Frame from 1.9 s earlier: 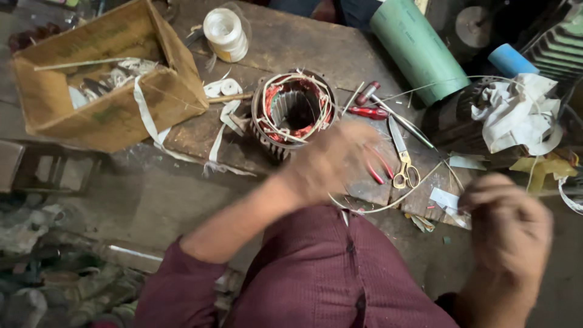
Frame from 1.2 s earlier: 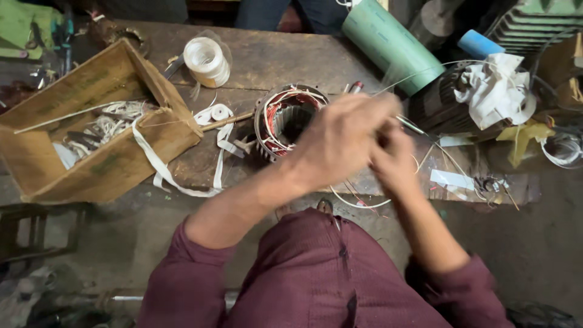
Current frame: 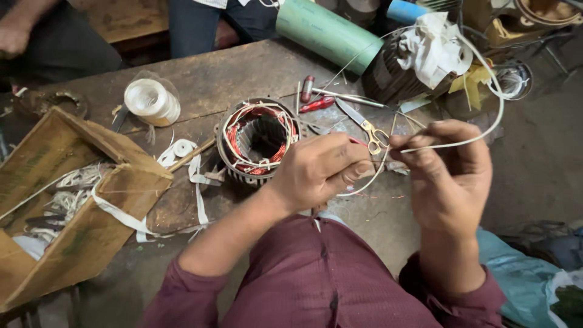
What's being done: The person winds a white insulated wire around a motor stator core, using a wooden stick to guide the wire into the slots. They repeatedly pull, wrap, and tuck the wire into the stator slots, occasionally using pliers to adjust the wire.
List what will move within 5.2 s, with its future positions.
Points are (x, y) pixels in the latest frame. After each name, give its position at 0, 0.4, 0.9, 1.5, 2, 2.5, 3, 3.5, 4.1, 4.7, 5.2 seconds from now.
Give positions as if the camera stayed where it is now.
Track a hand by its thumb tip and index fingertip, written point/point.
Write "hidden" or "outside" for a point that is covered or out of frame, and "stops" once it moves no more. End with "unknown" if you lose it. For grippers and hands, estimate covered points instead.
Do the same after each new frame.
motor stator with copper windings: (258, 141) (258, 141) (258, 141) (248, 141) (252, 142) (258, 146) (259, 144) (245, 139) (245, 139) (262, 140) (268, 144)
white insulating wire sleeve: (483, 135) (501, 152) (435, 150) (382, 99) (313, 104) (290, 102) (305, 64) (257, 128) (291, 123) (313, 119) (309, 119)
left hand: (366, 173)/(361, 160) (355, 171)/(346, 167) (357, 165)/(346, 144) (294, 128)/(299, 120) (282, 112)/(285, 101) (270, 114)/(272, 101) (268, 117)/(270, 99) (328, 146)/(336, 134) (266, 120)/(273, 110) (256, 114)/(261, 105) (263, 115)/(258, 111)
right hand: (429, 152)/(440, 137) (438, 153)/(450, 143) (363, 163)/(369, 156) (329, 122)/(331, 117) (301, 109)/(305, 109) (279, 105)/(287, 107) (268, 107)/(281, 110) (401, 132)/(395, 139) (456, 118)/(443, 122) (397, 116)/(394, 109) (395, 128)/(405, 109)

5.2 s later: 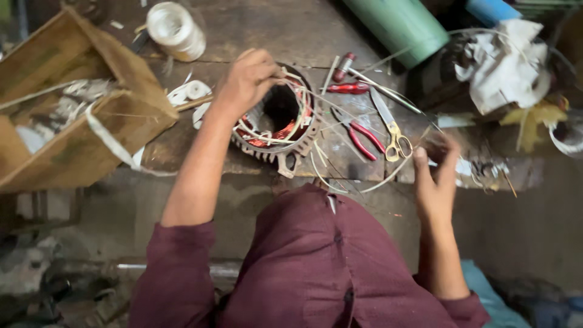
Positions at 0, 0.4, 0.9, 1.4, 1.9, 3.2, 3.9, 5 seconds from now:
motor stator with copper windings: (271, 117) (275, 118) (269, 113) (262, 120) (261, 126) (260, 124) (257, 123) (263, 116)
white insulating wire sleeve: (330, 104) (308, 88) (311, 82) (290, 76) (285, 66) (285, 65) (284, 64) (309, 62)
left hand: (282, 81)/(278, 74) (280, 77)/(275, 70) (271, 71)/(272, 67) (270, 75)/(271, 69) (274, 74)/(275, 69) (272, 72)/(271, 69) (273, 73)/(272, 70) (285, 72)/(289, 66)
right hand: (419, 152)/(440, 135) (319, 119)/(330, 83) (330, 105)/(336, 97) (318, 87)/(298, 71) (300, 81)/(296, 71) (304, 76)/(295, 64) (294, 71)/(295, 65) (319, 85)/(304, 69)

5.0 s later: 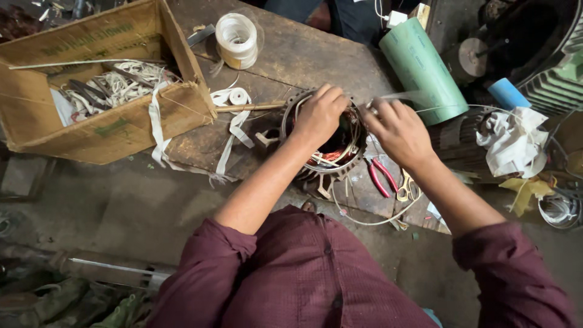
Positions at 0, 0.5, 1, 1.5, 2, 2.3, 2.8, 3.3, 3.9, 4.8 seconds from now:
motor stator with copper windings: (323, 138) (324, 139) (324, 139) (323, 138) (321, 136) (320, 134) (319, 133) (320, 133) (314, 131) (310, 132)
white insulating wire sleeve: (369, 104) (365, 112) (369, 114) (396, 109) (370, 107) (393, 115) (373, 124) (373, 127) (367, 122) (369, 128)
left hand: (342, 106)/(346, 102) (338, 107)/(348, 100) (342, 107)/(349, 99) (341, 107)/(345, 101) (343, 107)/(352, 95) (346, 108)/(352, 100) (347, 108)/(353, 101) (345, 111)/(357, 101) (347, 108)/(353, 108) (347, 118)/(356, 113)
right hand: (373, 125)/(366, 108) (372, 126)/(372, 115) (373, 128)/(371, 131) (368, 115)/(369, 120) (368, 123)/(366, 115) (378, 132)/(374, 116) (377, 142)/(376, 127) (382, 133)/(372, 131) (373, 126)/(368, 129) (375, 154)/(372, 136)

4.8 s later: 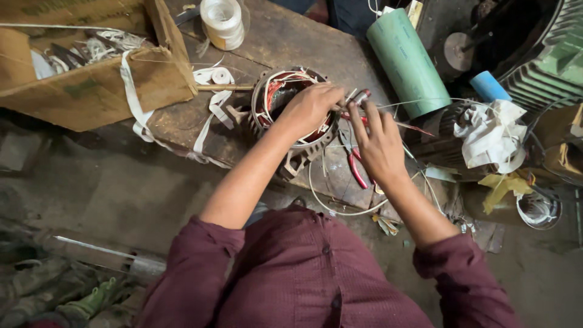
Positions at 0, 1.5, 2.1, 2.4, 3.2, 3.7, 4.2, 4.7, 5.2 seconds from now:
white insulating wire sleeve: (351, 113) (357, 124) (354, 126) (357, 133) (357, 137) stops
left hand: (330, 103)/(339, 97) (334, 102)/(343, 95) (337, 109)/(353, 108) (338, 110)/(350, 109) (341, 124)/(343, 124) (337, 121)/(343, 122) (339, 120)/(344, 121) (344, 127)/(346, 128) (346, 130)/(346, 131)
right hand: (357, 139)/(353, 119) (365, 135)/(357, 138) (352, 142)/(353, 126) (368, 160)/(367, 139) (369, 170)/(365, 147) (364, 162)/(363, 147) (362, 163)/(363, 148) (356, 153)/(360, 140) (362, 152)/(365, 142)

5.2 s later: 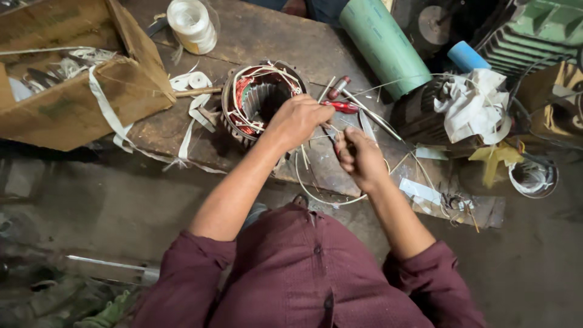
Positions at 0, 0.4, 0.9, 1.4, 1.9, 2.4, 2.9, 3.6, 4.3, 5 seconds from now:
white insulating wire sleeve: (333, 128) (331, 130) (335, 137) (334, 137) (305, 109) (305, 106) (305, 103) (304, 103) (301, 107) (307, 102)
left hand: (322, 118)/(322, 119) (322, 120)/(322, 122) (323, 120)/(323, 122) (327, 126)/(330, 123) (328, 135)/(339, 127) (332, 134)/(340, 128) (334, 132)/(340, 129) (334, 131)/(339, 127) (331, 134)/(337, 130) (282, 197)/(290, 191)
right hand: (341, 139)/(343, 128) (347, 149)/(345, 135) (349, 153)/(353, 143) (358, 159)/(361, 149) (353, 155)/(351, 158) (346, 157)/(348, 153) (359, 154)/(350, 160) (350, 154)/(351, 155) (356, 166)/(355, 150) (384, 224)/(388, 212)

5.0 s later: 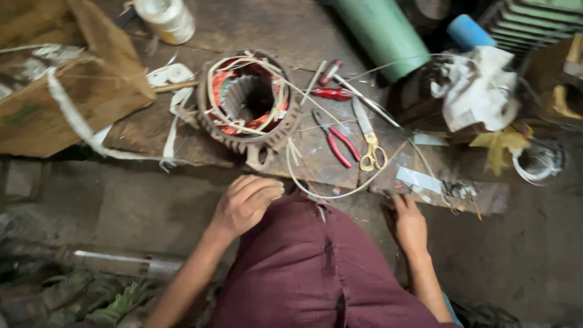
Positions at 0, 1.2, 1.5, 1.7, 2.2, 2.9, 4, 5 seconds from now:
motor stator with copper windings: (246, 102) (246, 102) (246, 102) (246, 102) (246, 102) (246, 102) (237, 96) (246, 69)
white insulating wire sleeve: (364, 185) (446, 148) (417, 185) (402, 204) (269, 134) (217, 90) (294, 92) (307, 69)
gold-handled scissors: (371, 138) (371, 138) (371, 138) (371, 138) (371, 138) (371, 138) (371, 138) (359, 127)
left hand: (273, 194)/(280, 189) (107, 104)/(101, 100) (137, 97)/(121, 86) (170, 114)/(109, 80) (178, 136)/(179, 131) (218, 93)/(224, 88) (237, 53)/(240, 49) outside
right hand: (384, 208)/(389, 196) (408, 133)/(405, 128) (474, 213)/(483, 202) (462, 234)/(470, 220) (413, 225)/(424, 191) (264, 135)/(270, 109) (333, 136)/(333, 127) (363, 148)/(371, 138)

